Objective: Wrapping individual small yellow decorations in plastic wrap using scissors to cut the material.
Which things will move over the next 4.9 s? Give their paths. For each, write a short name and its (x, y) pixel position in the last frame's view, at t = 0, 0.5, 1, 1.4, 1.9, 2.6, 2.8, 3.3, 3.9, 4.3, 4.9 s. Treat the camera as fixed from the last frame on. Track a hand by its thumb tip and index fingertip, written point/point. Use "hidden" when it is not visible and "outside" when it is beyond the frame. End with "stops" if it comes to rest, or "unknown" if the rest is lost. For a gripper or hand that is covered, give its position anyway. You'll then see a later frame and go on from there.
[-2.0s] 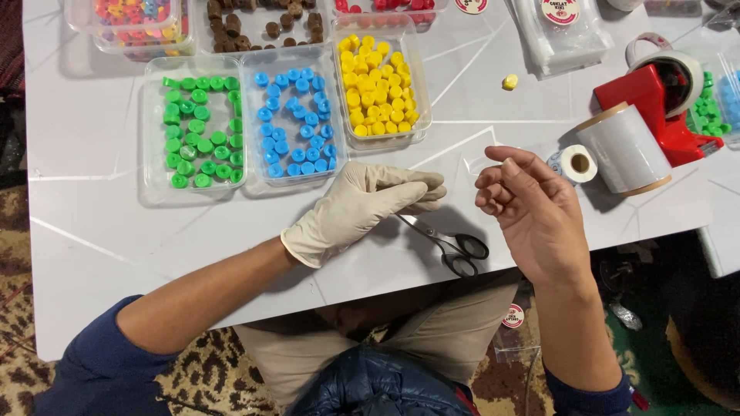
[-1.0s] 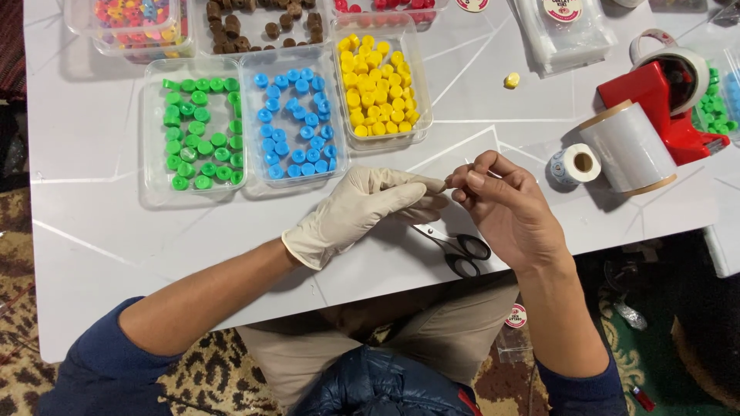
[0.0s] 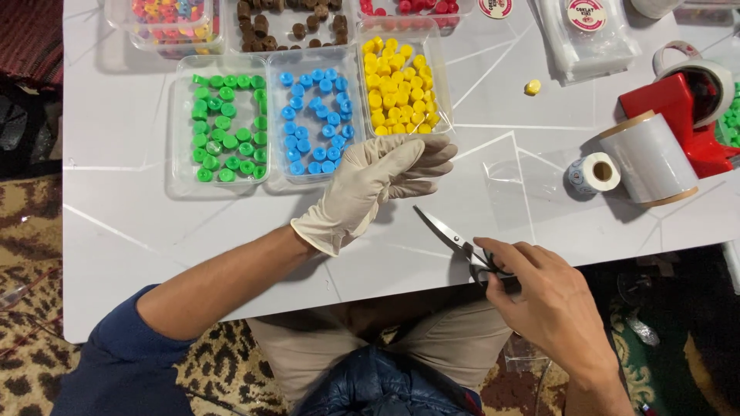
black-handled scissors: (465, 246) (515, 244) (532, 217) (516, 215) (495, 234) (481, 243) (493, 237) (509, 218) (486, 229) (477, 240) (487, 234)
clear plastic wrap piece: (428, 144) (450, 163) (451, 175) (449, 183) (448, 187) (446, 186) (448, 184) (448, 187) (446, 193) (444, 195) (446, 190)
left hand: (415, 145)/(445, 138) (436, 171)/(458, 168) (438, 178)/(461, 178) (440, 184)/(462, 188) (440, 188)/(458, 199) (439, 184)/(458, 196) (439, 188)/(457, 198) (440, 187)/(459, 200) (439, 198)/(456, 209) (438, 198)/(453, 214) (437, 190)/(457, 198)
right hand: (496, 278)/(479, 242) (545, 272)/(538, 238) (585, 222)/(567, 215) (551, 233)/(565, 209) (531, 241)/(538, 224) (514, 253)/(519, 233) (526, 251)/(531, 231) (542, 226)/(555, 212) (527, 231)/(526, 222) (515, 240)/(519, 233) (515, 240)/(530, 228)

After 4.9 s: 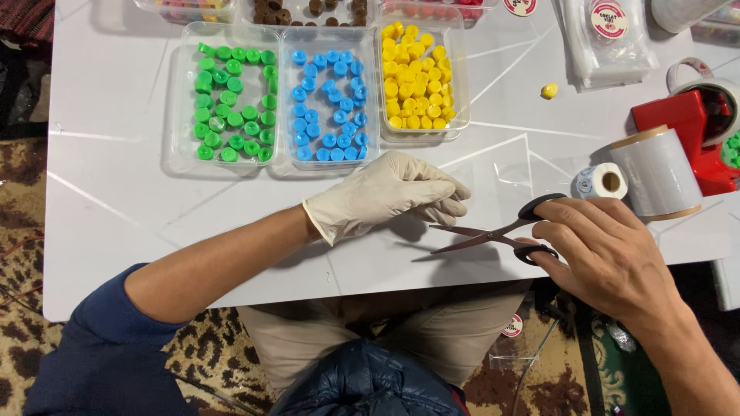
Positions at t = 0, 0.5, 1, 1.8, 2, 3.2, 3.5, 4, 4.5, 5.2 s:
black-handled scissors: (495, 236) (463, 254) (441, 248) (432, 246) (432, 246) (432, 246) (435, 248) (438, 263) (488, 271) (507, 227)
clear plastic wrap piece: (460, 188) (464, 183) (461, 169) (463, 172) (461, 160) (458, 165) (460, 167) (439, 166) (438, 158) (454, 186)
left hand: (453, 189)/(469, 198) (456, 179)/(473, 185) (449, 153)/(471, 163) (455, 158)/(474, 157) (457, 157)/(475, 155) (452, 173)/(476, 146) (450, 162)/(480, 146) (434, 190)/(457, 136) (435, 205)/(453, 124) (435, 234)/(474, 153)
right hand: (523, 244)/(540, 234) (490, 286)/(482, 251) (469, 279)/(470, 244) (465, 190)/(462, 193) (460, 198)/(462, 195) (461, 274)/(462, 240) (467, 281)/(462, 246) (496, 285)/(452, 264) (514, 294)/(497, 268) (526, 268)/(527, 231)

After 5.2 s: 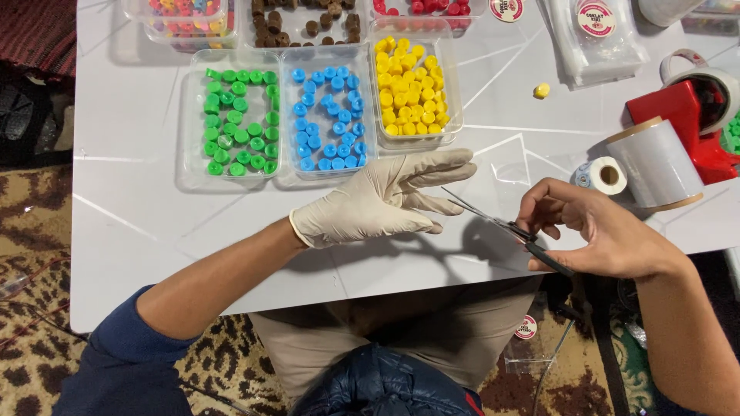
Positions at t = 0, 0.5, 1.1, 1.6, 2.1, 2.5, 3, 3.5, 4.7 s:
black-handled scissors: (506, 226) (488, 224) (487, 226) (484, 225) (482, 225) (481, 226) (487, 230) (481, 228) (450, 231)
clear plastic wrap piece: (449, 188) (445, 195) (442, 200) (442, 203) (441, 205) (441, 207) (439, 209) (439, 211) (450, 223)
right hand: (527, 265)/(526, 228) (512, 261)/(512, 225) (509, 258)/(511, 226) (505, 257)/(510, 229) (503, 253)/(508, 230) (505, 240)/(511, 231) (509, 259)/(512, 233) (504, 261)/(509, 231) (481, 208)/(477, 181)

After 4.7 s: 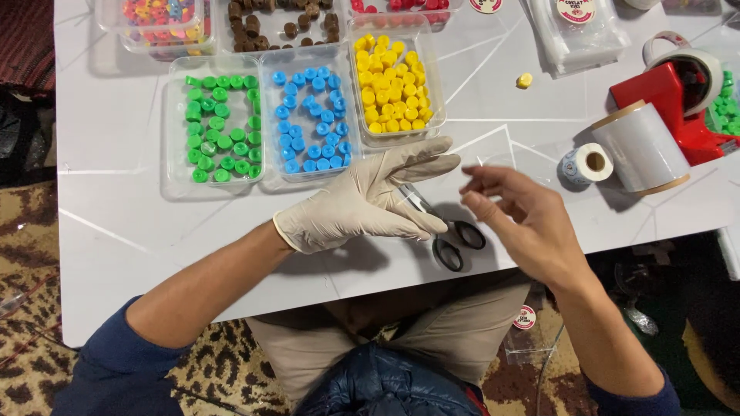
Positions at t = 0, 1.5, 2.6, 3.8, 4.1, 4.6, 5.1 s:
clear plastic wrap piece: (432, 217) (427, 224) (431, 206) (397, 149) (396, 153) (398, 142) (401, 138)
clear plastic wrap offcut: (445, 158) (488, 108) (481, 82) stops
left hand: (422, 240)/(447, 143) (422, 256)/(447, 165) (430, 218)/(441, 147) (372, 141)/(401, 140) (396, 145)/(406, 133) (379, 142)/(397, 125) (378, 147)/(395, 127)
right hand: (465, 201)/(461, 174) (479, 104)/(479, 101) (436, 205)/(435, 184) (398, 151)/(391, 150) (401, 158)/(393, 155) (409, 140)/(408, 127) (416, 131)/(419, 125)

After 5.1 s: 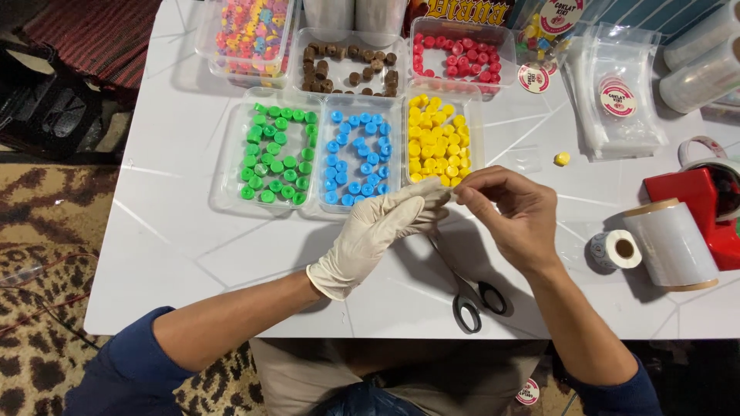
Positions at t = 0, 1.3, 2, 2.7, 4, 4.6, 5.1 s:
clear plastic wrap piece: (444, 195) (432, 208) (437, 232) (437, 233) (437, 234) (436, 232) (421, 193)
left hand: (422, 200)/(440, 184) (444, 223)/(449, 200) (436, 236)/(440, 213) (435, 237)/(441, 215) (435, 235)/(443, 215) (434, 235)/(442, 212) (421, 200)/(423, 171)
right hand: (459, 191)/(462, 186) (444, 204)/(436, 199) (443, 149)/(439, 138) (430, 155)/(439, 140) (419, 139)/(417, 123) (419, 135)/(414, 119) (462, 142)/(458, 126)

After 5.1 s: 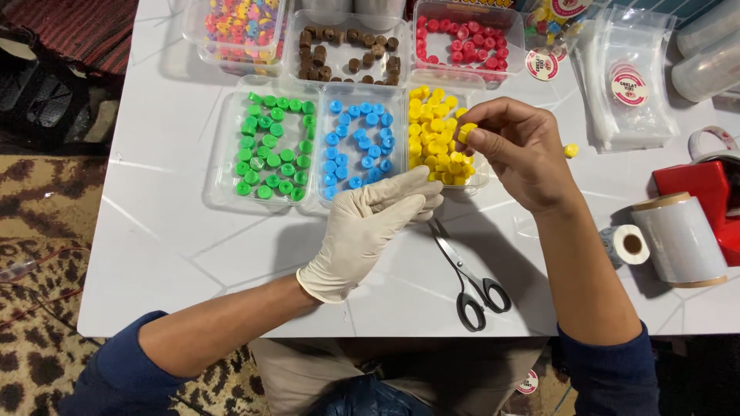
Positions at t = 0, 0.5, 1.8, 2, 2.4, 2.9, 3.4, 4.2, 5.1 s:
clear plastic wrap piece: (428, 193) (413, 175) (404, 170) (406, 170) (404, 171) (417, 172) (419, 174) (413, 173) (409, 180)
small yellow decoration: (467, 134) (452, 160) (421, 171) (417, 171) (415, 174) (418, 177) (421, 179) (419, 177) (412, 182)
left hand: (428, 201)/(430, 169) (406, 176)/(414, 154) (390, 161)/(417, 138) (363, 148)/(402, 142) (362, 152)/(408, 153) (378, 151)/(411, 147) (387, 181)/(386, 124) (382, 180)/(391, 135) (416, 192)/(397, 141)
right hand: (471, 138)/(467, 121) (451, 165)/(456, 148) (415, 175)/(422, 160) (413, 176)/(421, 162) (412, 177)/(420, 163) (416, 179)/(426, 134) (418, 181)/(419, 134) (419, 180)/(422, 142) (415, 179)/(426, 161)

